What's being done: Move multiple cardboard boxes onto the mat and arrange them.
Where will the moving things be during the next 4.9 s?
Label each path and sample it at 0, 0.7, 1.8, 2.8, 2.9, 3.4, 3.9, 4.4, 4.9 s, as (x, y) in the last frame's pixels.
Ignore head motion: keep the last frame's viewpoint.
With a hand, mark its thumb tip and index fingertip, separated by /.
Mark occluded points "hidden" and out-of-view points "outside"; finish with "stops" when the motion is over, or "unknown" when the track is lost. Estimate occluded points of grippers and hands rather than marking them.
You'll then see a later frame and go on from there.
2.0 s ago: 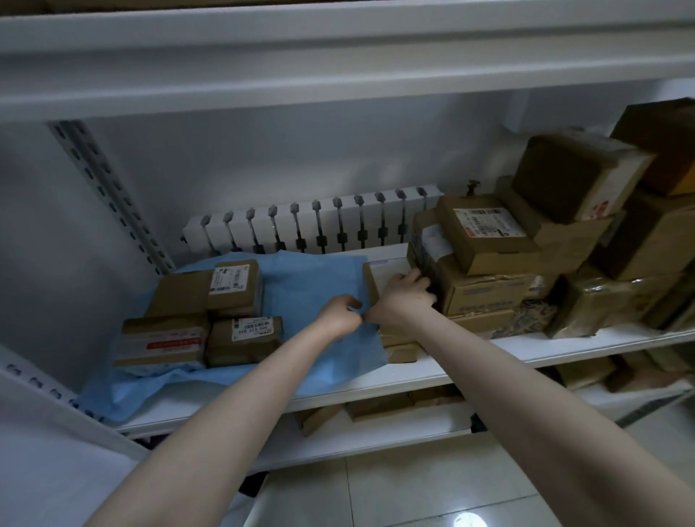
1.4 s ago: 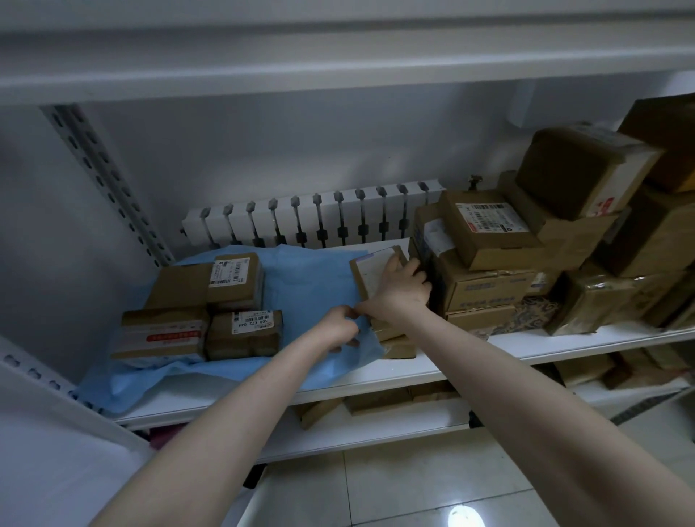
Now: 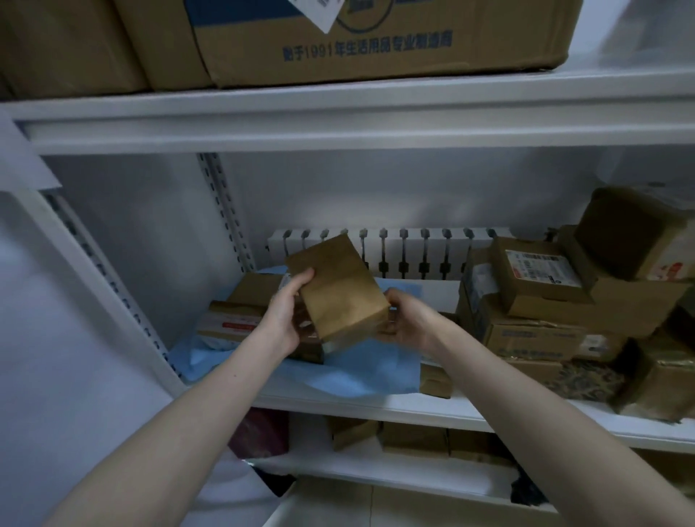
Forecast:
small plain brown box: (338, 290) (284, 234) (257, 278) (251, 276) stops
small flat box with white and red label: (538, 279) (538, 279) (538, 279) (538, 279) (530, 272) (517, 251) (433, 256) (365, 305) (341, 283)
left hand: (318, 267)/(321, 281) (211, 262)/(214, 263) (236, 277)/(236, 271) (447, 291)/(440, 274) (462, 302)/(456, 286) (477, 317)/(474, 304) (380, 259)/(384, 280) (333, 312)/(333, 300) (269, 301)/(273, 282)
right hand: (379, 296)/(375, 304) (294, 224)/(301, 234) (256, 281)/(270, 286) (488, 281)/(528, 246) (490, 302)/(522, 265) (506, 274)/(514, 250) (483, 236)/(487, 221) (411, 294)/(399, 296) (363, 285)/(360, 292)

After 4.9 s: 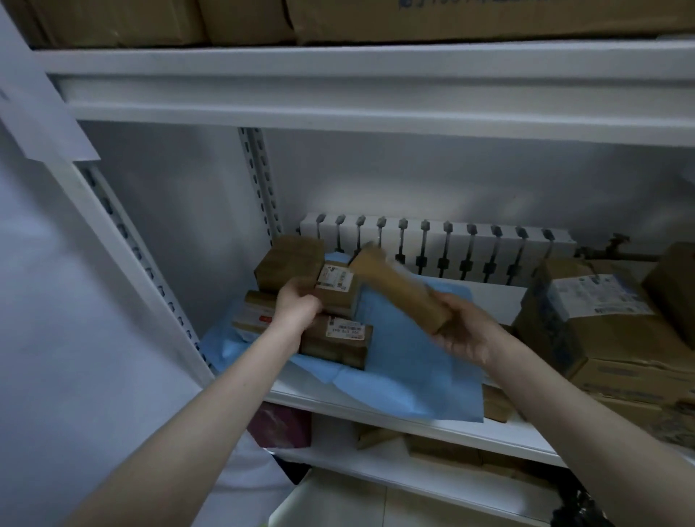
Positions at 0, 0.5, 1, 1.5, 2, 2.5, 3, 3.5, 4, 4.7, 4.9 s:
small flat box with white and red label: (401, 288) (403, 294) (393, 310) (388, 309) (397, 321) stops
box with blue Chinese lettering: (608, 324) (608, 324) (608, 324) (608, 324) (608, 324) (594, 327) (572, 296) (461, 277) (416, 272) (403, 255) (405, 280)
left hand: (317, 302)/(321, 280) (305, 280)/(314, 267) (313, 292)/(316, 274) (345, 292)/(352, 280) (463, 325)/(469, 314) (518, 353)/(519, 342) (515, 350)/(515, 342) (429, 302)/(439, 282) (383, 271)/(390, 271) (332, 282)/(332, 272) (332, 279)/(332, 270)
right hand: (428, 294)/(421, 300) (431, 296)/(433, 291) (410, 307)/(423, 302) (402, 310)/(406, 314) (549, 300)/(601, 278) (556, 335)/(642, 300) (541, 327)/(625, 280) (490, 275)/(481, 283) (482, 268)/(412, 293) (413, 288)/(432, 240) (421, 311)/(421, 247)

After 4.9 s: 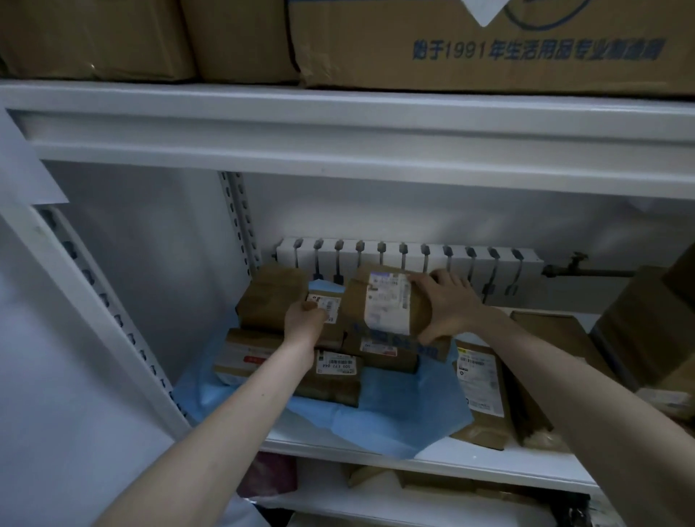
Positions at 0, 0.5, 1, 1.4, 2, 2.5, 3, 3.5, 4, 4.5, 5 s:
box with blue Chinese lettering: (395, 310) (384, 320) (396, 322) (404, 341) stops
flat mailer box with barcode label: (559, 348) (559, 348) (559, 348) (556, 370) (550, 349) (530, 334) (436, 325) (406, 278) (319, 276) (396, 271) (400, 299)
left hand: (323, 313)/(322, 303) (349, 325)/(355, 313) (390, 318)/(390, 304) (485, 349)/(484, 335) (499, 375)/(501, 364) (490, 331)/(480, 349) (397, 306)/(407, 310) (320, 334)/(324, 331) (296, 259)/(302, 272) (343, 272)/(343, 273) (355, 300)/(349, 286)
right hand: (416, 342)/(409, 275) (414, 348)/(395, 295) (461, 294)/(465, 309) (532, 366)/(601, 344) (549, 379)/(580, 348) (611, 353)/(528, 361) (483, 355)/(427, 398) (418, 303)/(411, 302) (366, 281)/(361, 281) (440, 271)/(438, 274) (458, 289)/(454, 301)

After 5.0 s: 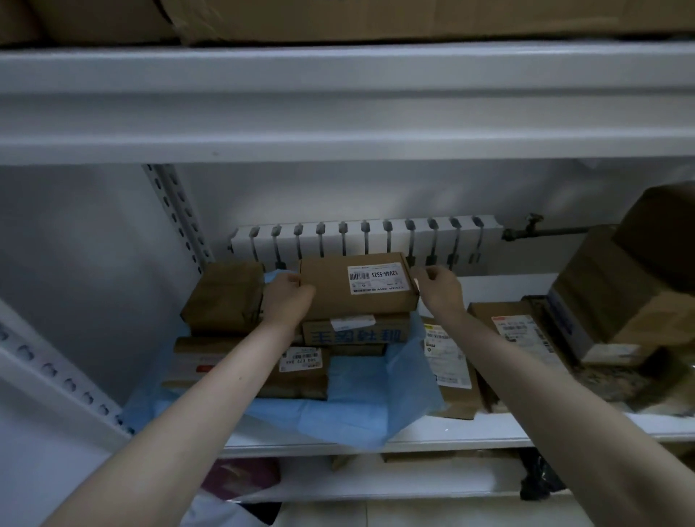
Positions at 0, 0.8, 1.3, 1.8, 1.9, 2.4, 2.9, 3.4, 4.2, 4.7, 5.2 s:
flat mailer box with barcode label: (356, 286) (366, 307) stops
taped box with yellow-marked label: (448, 367) (446, 351) (461, 309) (444, 252) (432, 255) (375, 230) (358, 256) (356, 265) (359, 273) stops
larger box with dark stripe and red-marked label: (518, 348) (518, 348) (518, 348) (518, 348) (518, 348) (518, 348) (518, 348) (518, 348) (518, 348) (517, 367) (501, 313)
left hand: (311, 291)/(305, 276) (369, 320)/(372, 296) (376, 327)/(370, 291) (394, 248)/(391, 255) (379, 237)/(373, 246) (334, 225)/(323, 215) (286, 284)/(289, 282) (301, 261)/(317, 275) (345, 271)/(312, 252) (401, 338)/(393, 317) (373, 344)/(365, 331)
right hand: (418, 267)/(416, 278) (420, 396)/(463, 360) (461, 323)/(472, 318) (502, 275)/(448, 283) (493, 272)/(435, 287) (436, 228)/(386, 257) (390, 272)/(395, 224) (388, 238)/(395, 238) (474, 317)/(499, 305) (486, 381)/(551, 354) (495, 332)/(533, 305)

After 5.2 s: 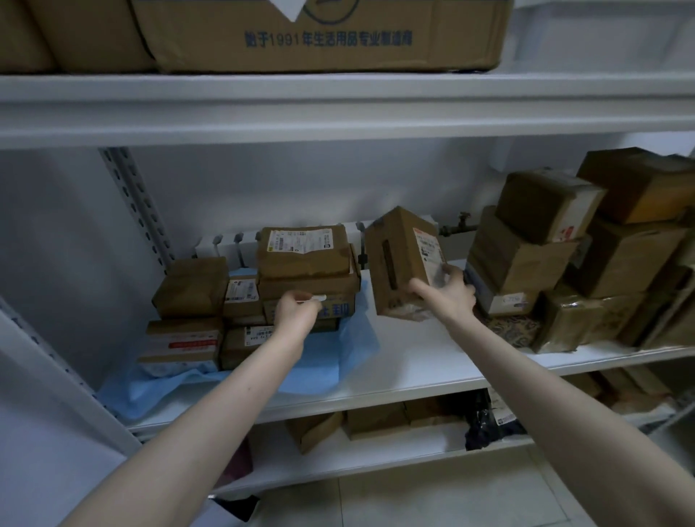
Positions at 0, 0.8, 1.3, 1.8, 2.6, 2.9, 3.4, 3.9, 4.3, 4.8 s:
taped box with yellow-marked label: (303, 251) (303, 251) (303, 251) (303, 251) (351, 209) (382, 217) (367, 219) (337, 214) (324, 231) (324, 218)
larger box with dark stripe and red-marked label: (405, 263) (360, 259) (283, 193) (211, 208) (265, 210) (310, 233) stops
left hand: (318, 302)/(312, 294) (302, 253)/(321, 258) (205, 245)/(217, 254) (166, 193)/(171, 214) (235, 197)/(244, 215) (282, 216)/(292, 233) (281, 225)/(283, 241) (241, 255)/(243, 262) (251, 280)/(226, 263) (273, 271)/(258, 248)
right hand: (407, 281)/(441, 267) (394, 275)/(340, 295) (300, 231)/(310, 156) (270, 200)/(291, 172) (338, 227)/(368, 219) (369, 234)/(385, 226) (360, 233)/(368, 234) (339, 253)/(355, 197) (329, 271)/(350, 207) (331, 262)/(357, 200)

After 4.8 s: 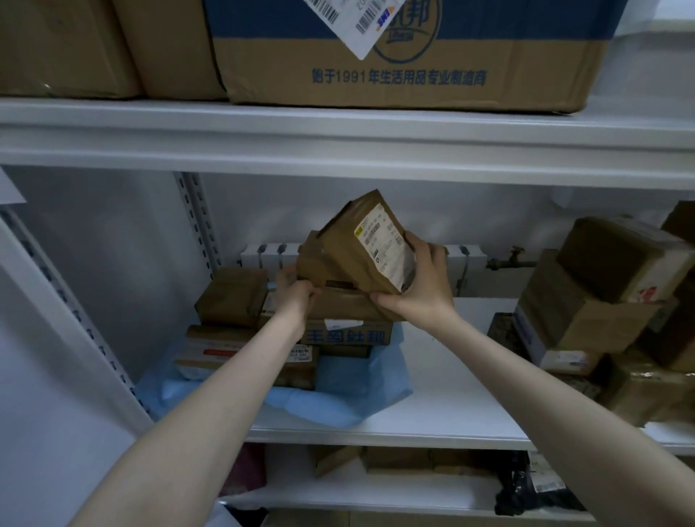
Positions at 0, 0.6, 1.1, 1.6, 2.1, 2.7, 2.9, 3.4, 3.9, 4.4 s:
taped box with yellow-marked label: (369, 248) (358, 343) (371, 370) (372, 377) (328, 376) (324, 371) (323, 372) (311, 360) (291, 359) (292, 366)
tiny box with white label: (296, 365) (296, 365) (297, 360) (288, 338) (275, 299) (283, 296) (284, 301) (278, 302) stops
left hand: (312, 293)/(299, 267) (273, 311)/(270, 309) (319, 376)/(265, 343) (306, 348)/(270, 306) (254, 322)/(289, 268) (267, 315)/(297, 272) (265, 321)/(298, 277) (273, 305)/(278, 282) (243, 334)/(255, 327) (258, 361)/(262, 343)
right hand: (372, 293)/(406, 232) (373, 370)/(363, 306) (381, 395)/(373, 343) (379, 390)/(367, 348) (338, 390)/(333, 359) (331, 384)/(332, 355) (330, 385)/(332, 356) (324, 384)/(316, 331) (297, 390)/(305, 336) (304, 387)/(300, 365)

